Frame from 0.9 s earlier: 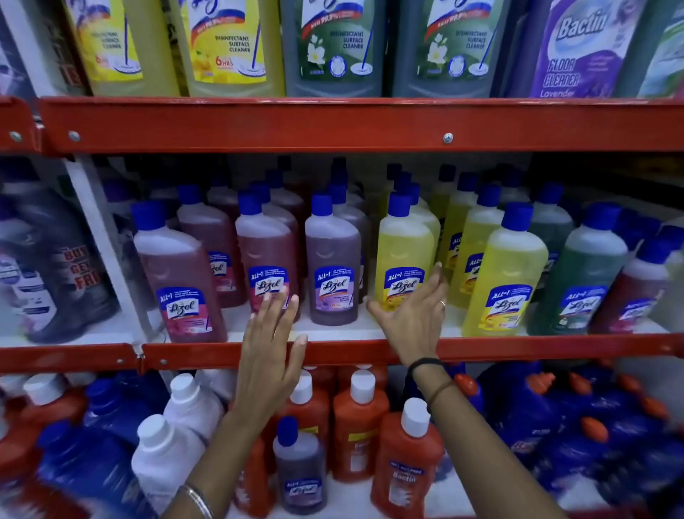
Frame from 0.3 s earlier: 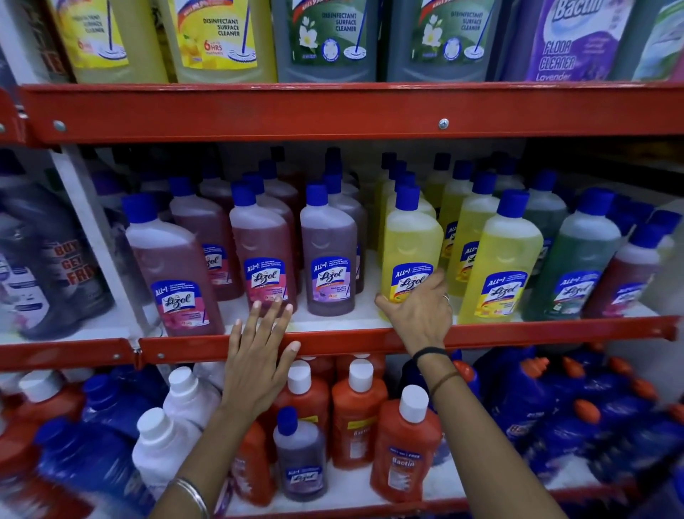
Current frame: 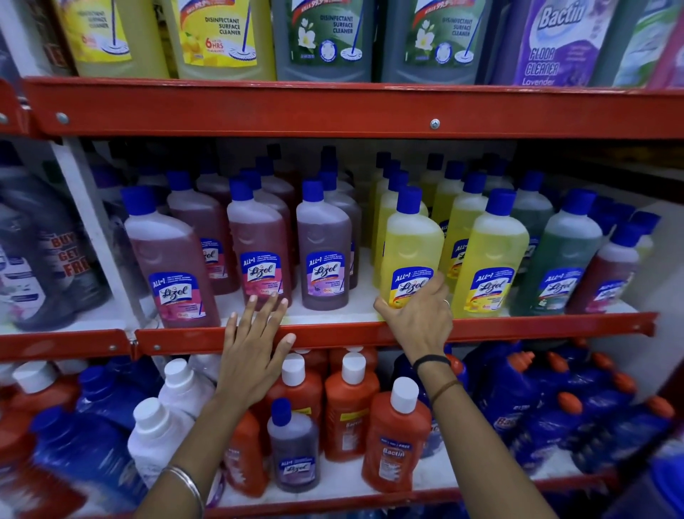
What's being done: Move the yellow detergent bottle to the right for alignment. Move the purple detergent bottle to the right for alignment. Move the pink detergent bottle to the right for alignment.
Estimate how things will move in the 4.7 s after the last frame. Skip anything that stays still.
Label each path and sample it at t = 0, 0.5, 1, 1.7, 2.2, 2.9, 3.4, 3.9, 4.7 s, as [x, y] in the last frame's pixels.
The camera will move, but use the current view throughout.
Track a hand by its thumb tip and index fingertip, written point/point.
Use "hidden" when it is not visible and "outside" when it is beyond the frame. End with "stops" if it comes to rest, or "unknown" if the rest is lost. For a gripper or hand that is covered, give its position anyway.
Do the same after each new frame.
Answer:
purple Lizol detergent bottle: [324, 249] [324, 249] [326, 246] [335, 259] stops
pink Lizol detergent bottle: [260, 247] [260, 247] [260, 247] [260, 247] [260, 247] [259, 254] [253, 261] stops
left hand: [291, 331]/[284, 302] [261, 347]/[253, 311] [264, 349]/[254, 309] [256, 352]/[249, 314] [228, 361]/[215, 320] [225, 362]/[210, 319] [225, 356]/[208, 311] [242, 331]/[231, 285] [325, 324]/[312, 280]
right hand: [378, 297]/[437, 276] [352, 303]/[397, 278] [297, 283]/[353, 259] [308, 301]/[367, 276] [241, 299]/[288, 272] [231, 295]/[293, 268] [228, 297]/[288, 277] [274, 297]/[276, 285] [363, 299]/[364, 275]

